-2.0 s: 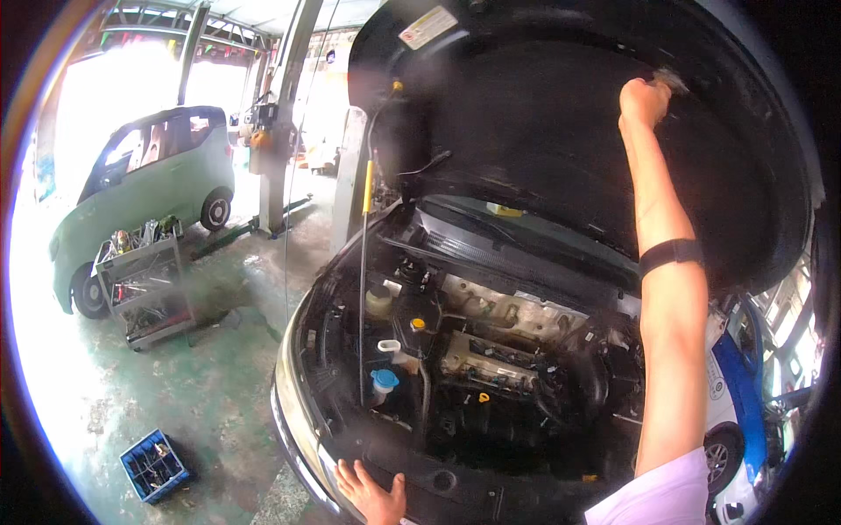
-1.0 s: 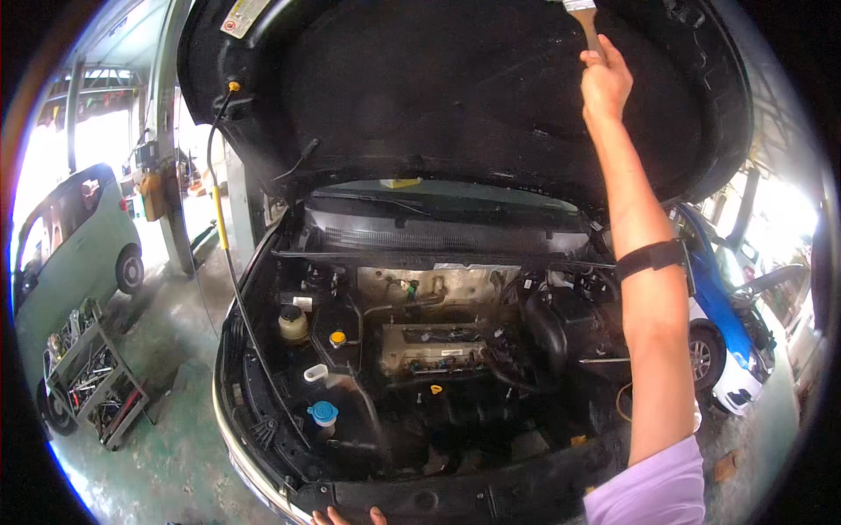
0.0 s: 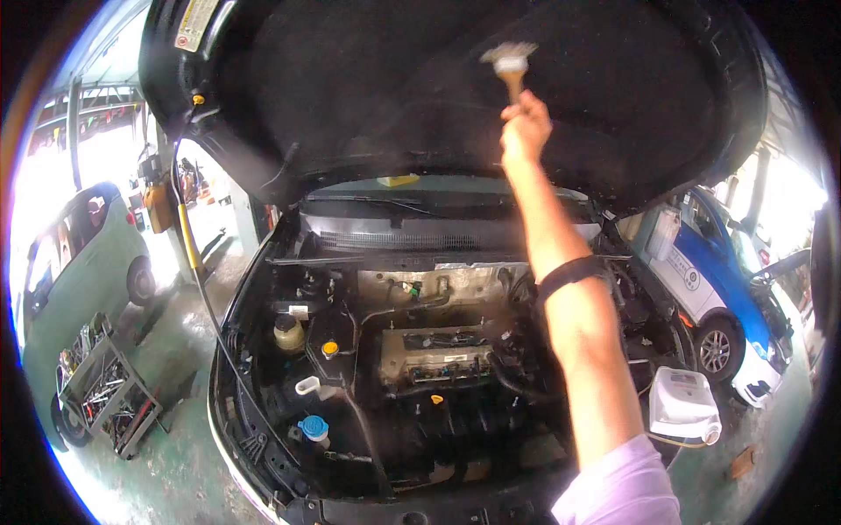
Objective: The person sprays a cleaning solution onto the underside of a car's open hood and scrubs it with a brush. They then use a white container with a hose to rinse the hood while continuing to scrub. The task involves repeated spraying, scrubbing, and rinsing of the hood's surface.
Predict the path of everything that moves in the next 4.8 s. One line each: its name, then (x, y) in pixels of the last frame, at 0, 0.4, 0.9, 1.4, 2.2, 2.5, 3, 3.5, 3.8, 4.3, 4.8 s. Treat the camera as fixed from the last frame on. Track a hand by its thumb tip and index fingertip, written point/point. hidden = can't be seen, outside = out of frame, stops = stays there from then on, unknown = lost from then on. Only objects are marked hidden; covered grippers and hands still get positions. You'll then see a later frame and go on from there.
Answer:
wooden-handled paint brush: (511, 68) (542, 55) (553, 86) (609, 53) (581, 115) (640, 103) (533, 116) (622, 134) (592, 129) (607, 131) (423, 90)
right hand: (520, 108)/(523, 95) (579, 73)/(573, 63) (559, 122)/(559, 111) (635, 75)/(632, 66) (593, 132)/(590, 127) (639, 131)/(639, 124) (522, 132)/(519, 133) (621, 149)/(624, 147) (583, 140)/(582, 136) (596, 145)/(600, 141) (421, 109)/(419, 106)

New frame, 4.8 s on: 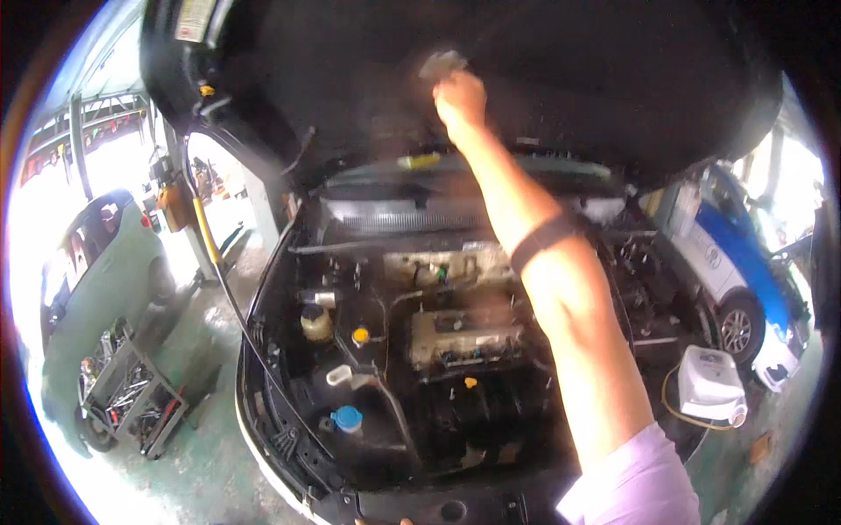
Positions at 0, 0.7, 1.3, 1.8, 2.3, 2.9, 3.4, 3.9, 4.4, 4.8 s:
wooden-handled paint brush: (444, 66) (484, 10) (381, 81) (367, 91) (372, 108) (378, 126) outside (327, 116) (309, 145) (402, 117)
left hand: (404, 520)/(352, 518) (366, 510)/(322, 497) stops
right hand: (444, 85)/(441, 82) (479, 35)/(481, 22) (404, 87)/(403, 80) (385, 121)/(388, 106) (392, 15)/(387, 9) (394, 136)/(399, 126) outside (348, 118)/(348, 105) (328, 157)/(327, 146) (426, 135)/(426, 127)

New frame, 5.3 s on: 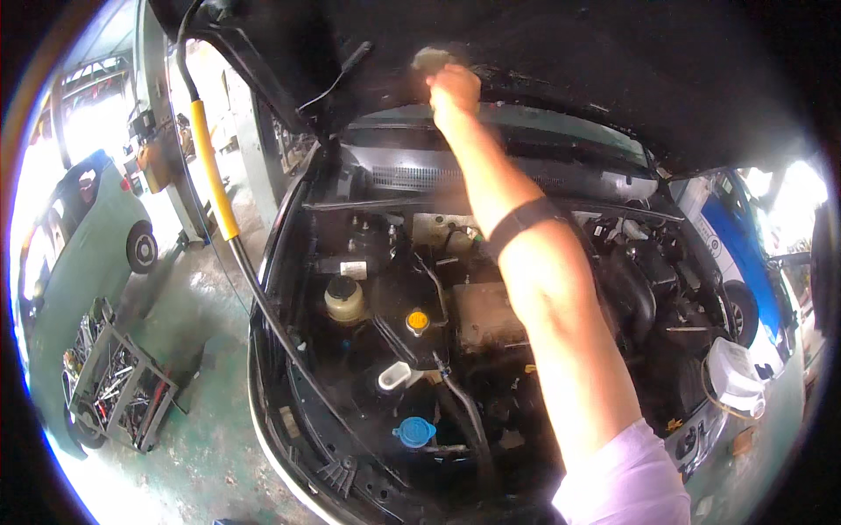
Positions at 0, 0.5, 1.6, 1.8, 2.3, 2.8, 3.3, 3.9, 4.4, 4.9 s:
wooden-handled paint brush: (434, 62) (468, 64) (529, 73) (418, 47) (432, 46) (627, 96) (560, 90) (549, 92) (547, 94) (534, 77)
right hand: (438, 75)/(433, 76) (468, 80)/(467, 82) (541, 92)/(541, 87) (435, 67)/(432, 59) (454, 70)/(453, 61) (621, 114)/(626, 110) (565, 106)/(570, 103) (565, 104)/(567, 100) (558, 113)/(560, 109) (555, 101)/(553, 92)

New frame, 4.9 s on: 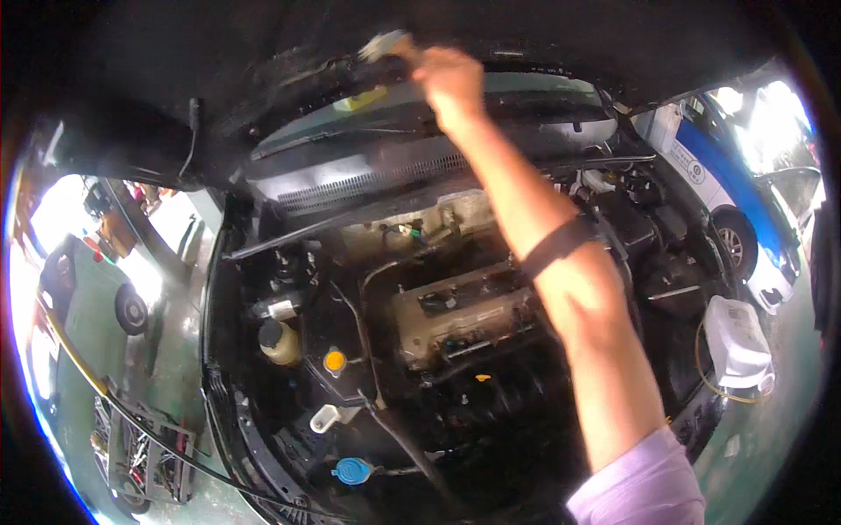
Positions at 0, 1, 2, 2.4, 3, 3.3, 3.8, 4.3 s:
wooden-handled paint brush: (397, 47) (326, 76) (262, 96) (268, 55) (246, 83) (349, 142) (792, 268) (798, 305)
left hand: outside outside outside outside outside outside outside (635, 496)/(628, 492)
right hand: (431, 66)/(428, 56) (359, 92)/(361, 77) (294, 96)/(291, 89) (293, 70)/(298, 55) (269, 99)/(262, 106) (395, 134)/(386, 124) (811, 304)/(802, 276) (811, 335)/(806, 321)

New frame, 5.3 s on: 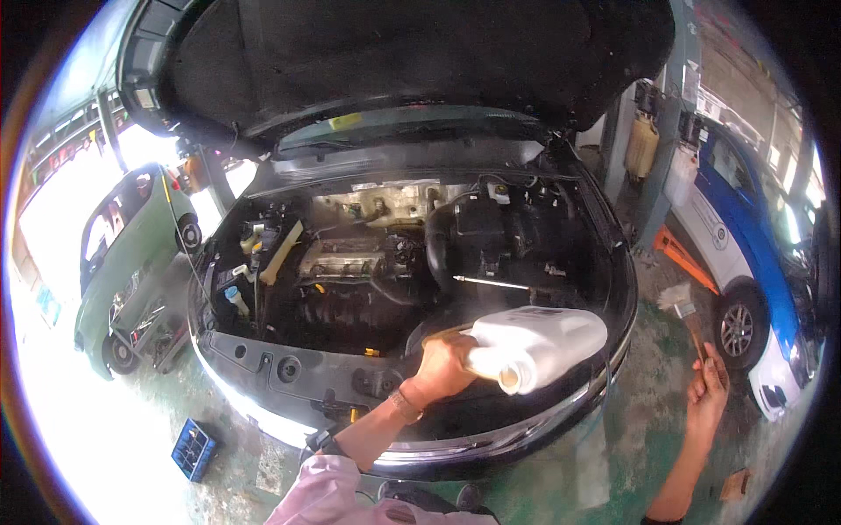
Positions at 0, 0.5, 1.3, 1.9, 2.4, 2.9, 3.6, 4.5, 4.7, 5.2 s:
wooden-handled paint brush: (687, 315) (672, 287) (622, 274) (673, 331) (574, 395) (568, 399) (622, 292) (632, 263) (568, 228) (473, 261)
white plastic jug: (536, 346) (405, 249) (479, 282) (579, 247) (586, 264) (567, 250) (477, 209) (389, 268) (390, 272) (370, 294)
black spray gun with metal wand: (539, 290) (539, 290) (539, 290) (539, 290) (523, 387) (521, 368) (571, 277) (556, 271) (517, 273) (517, 273)
yellowish rubber hose: (440, 335) (406, 350) (363, 315) (466, 274) (463, 274) (436, 276) (472, 304) (469, 323) (464, 338) (440, 301)
left hand: (482, 363)/(482, 348) (347, 292)/(342, 281) (421, 296)/(416, 291) (557, 243)/(554, 248) (557, 269)/(557, 269) (532, 259)/(523, 256) (442, 228)/(436, 236) (398, 259)/(405, 253) (392, 264)/(414, 258) (399, 281)/(417, 276)
right hand: (710, 360)/(710, 346) (706, 336)/(698, 319) (658, 326)/(653, 308) (678, 377)/(681, 360) (501, 452)/(545, 423) (510, 442)/(542, 420) (597, 338)/(609, 317) (609, 299)/(618, 283) (543, 291)/(556, 267) (450, 320)/(461, 294)

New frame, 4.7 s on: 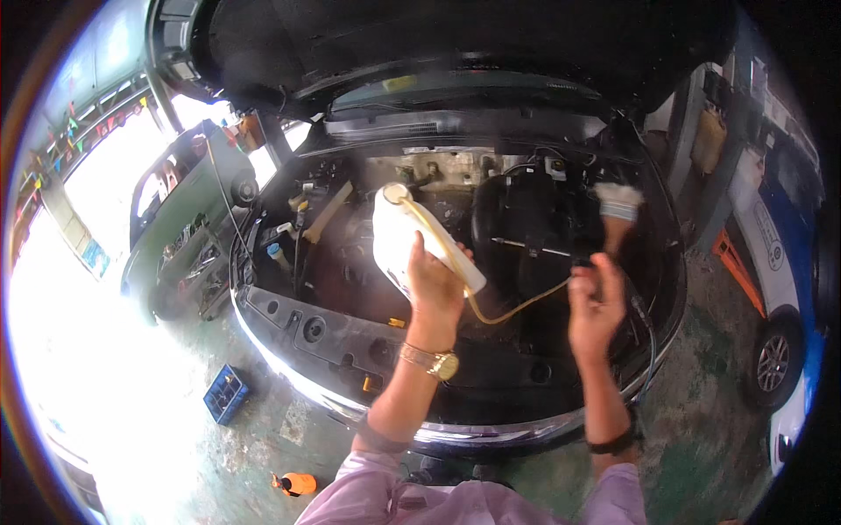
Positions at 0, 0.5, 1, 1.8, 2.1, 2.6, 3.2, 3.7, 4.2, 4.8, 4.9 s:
wooden-handled paint brush: (616, 218) (508, 240) (523, 236) (646, 297) (667, 288) (665, 220) (575, 98) (567, 65) (433, 54) (465, 11) (482, 7)
white plastic jug: (414, 244) (397, 264) (362, 282) (328, 261) (342, 266) (383, 284) (387, 292) (388, 302) stops
yellowish rubber hose: (493, 320) (473, 279) (450, 234) (607, 342) (617, 346) (574, 333) stops
left hand: (418, 236)/(444, 231) (425, 254)/(448, 250) (358, 260)/(381, 263) (348, 296)/(343, 282) (354, 320)/(344, 299) (361, 315)/(358, 303) (346, 320)/(343, 311) (349, 335)/(341, 313) (349, 332)/(351, 321) stops
right hand: (580, 284)/(598, 260) (476, 301)/(493, 275) (524, 290)/(535, 269) (642, 307)/(649, 305) (647, 312)/(675, 306) (661, 238)/(667, 229) (573, 114)/(588, 109) (560, 73)/(571, 68) (450, 58)/(454, 52) (477, 23)/(479, 16) (486, 27)/(489, 18)

